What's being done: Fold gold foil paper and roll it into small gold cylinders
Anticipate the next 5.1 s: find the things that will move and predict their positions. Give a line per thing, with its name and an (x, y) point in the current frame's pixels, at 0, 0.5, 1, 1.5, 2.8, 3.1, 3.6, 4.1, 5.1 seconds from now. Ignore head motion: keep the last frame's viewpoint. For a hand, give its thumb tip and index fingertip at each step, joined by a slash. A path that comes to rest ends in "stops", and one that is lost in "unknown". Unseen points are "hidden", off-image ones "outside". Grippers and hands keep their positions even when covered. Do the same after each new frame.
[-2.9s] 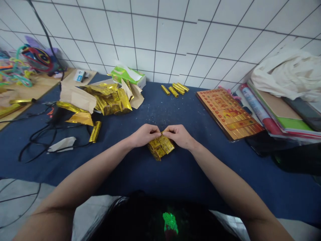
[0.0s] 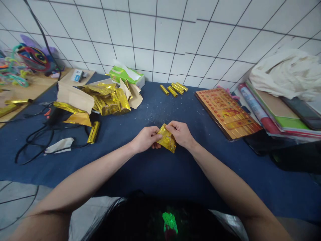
gold foil paper: (167, 139) (164, 134) (165, 134) (165, 133) (165, 132) (165, 131) (165, 132) (167, 131) (167, 131)
left hand: (162, 136)/(161, 138) (169, 162)/(171, 141) (169, 168)/(169, 141) (170, 169)/(168, 142) (157, 138)/(161, 136) (159, 138)/(161, 140) (164, 147)/(167, 139) (163, 143)/(165, 141) (162, 137)/(163, 136)
right hand: (166, 126)/(168, 132) (160, 125)/(163, 128) (163, 117)/(170, 122) (170, 126)/(170, 128) (168, 141)/(167, 141) (169, 141)/(166, 142) (173, 136)/(166, 132) (171, 142)/(169, 139) (172, 136)/(170, 139)

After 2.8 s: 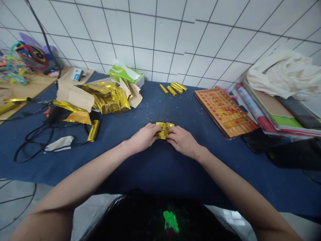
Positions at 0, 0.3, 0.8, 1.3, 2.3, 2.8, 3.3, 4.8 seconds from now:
left hand: (157, 136)/(161, 135) (159, 137)/(161, 139) (164, 145)/(166, 138) (162, 141)/(164, 139) (162, 135)/(163, 134) (160, 136)/(162, 138) (159, 133)/(161, 136) (160, 151)/(161, 139)
right hand: (168, 140)/(166, 140) (168, 139)/(166, 140) (172, 134)/(166, 131) (170, 141)/(169, 137) (172, 135)/(169, 137) (172, 136)/(169, 138) (171, 136)/(169, 137) (170, 143)/(174, 141)

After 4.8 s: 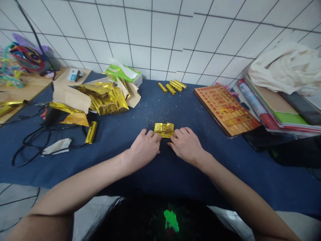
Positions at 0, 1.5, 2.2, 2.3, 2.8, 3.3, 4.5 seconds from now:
left hand: (159, 151)/(160, 139) (159, 139)/(163, 136) (157, 134)/(162, 134) (157, 131)/(162, 131) (158, 126)/(160, 127) (157, 127)/(157, 128) (156, 124)/(156, 126)
right hand: (169, 143)/(173, 141) (170, 139)/(163, 137) (170, 134)/(166, 134) (171, 133)/(166, 132) (171, 128)/(167, 127) (170, 126)/(167, 127) (168, 130)/(164, 131)

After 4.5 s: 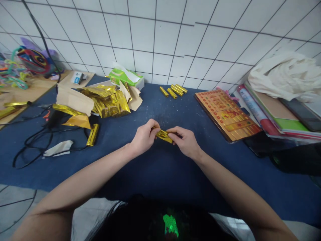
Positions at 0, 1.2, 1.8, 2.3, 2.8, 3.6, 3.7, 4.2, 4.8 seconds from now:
gold foil paper: (164, 136) (166, 146) (163, 145) (161, 136) (162, 132) (162, 136) (162, 136) (163, 131) (166, 129)
right hand: (170, 134)/(165, 135) (165, 143)/(166, 147) (162, 142)/(164, 153) (165, 138)/(168, 148) (168, 136)/(171, 144) (165, 139)/(172, 148) (166, 139)/(173, 149) (169, 135)/(165, 129) (170, 130)/(172, 139)

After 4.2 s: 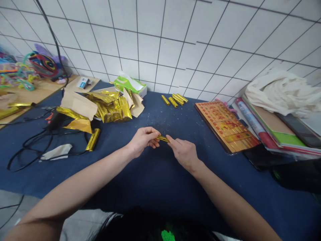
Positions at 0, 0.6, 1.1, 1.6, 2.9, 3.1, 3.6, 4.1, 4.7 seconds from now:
left hand: (161, 133)/(160, 136) (161, 133)/(160, 135) (162, 135)/(160, 135) (166, 145)/(168, 135) (161, 132)/(154, 131) (161, 133)/(154, 132) (162, 134)/(159, 131) (160, 134)/(155, 134) (160, 135)/(158, 136)
right hand: (169, 143)/(166, 137) (171, 138)/(172, 148) (170, 140)/(170, 147) (168, 140)/(169, 151) (170, 140)/(172, 145) (169, 142)/(170, 146) (169, 141)/(170, 148) (171, 138)/(170, 142) (169, 144)/(164, 141)

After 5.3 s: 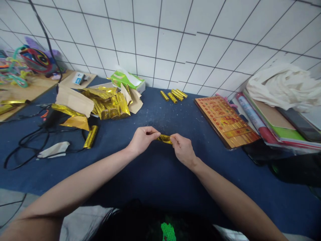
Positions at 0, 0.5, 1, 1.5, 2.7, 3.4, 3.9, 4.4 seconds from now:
gold foil paper: (165, 139) (164, 140) (163, 145) (163, 142) (163, 147) (164, 150) (161, 144) (165, 155)
left hand: (160, 133)/(159, 137) (160, 135)/(160, 141) (159, 137)/(161, 143) (165, 137)/(161, 139) (163, 136)/(160, 140) (164, 138)/(161, 142) (159, 134)/(158, 138) (163, 143)/(163, 147)
right hand: (171, 137)/(169, 143) (166, 142)/(166, 137) (167, 141)/(167, 148) (167, 141)/(167, 147) (165, 142)/(166, 149) (164, 145)/(168, 153) (158, 153)/(166, 156) (156, 156)/(160, 160)

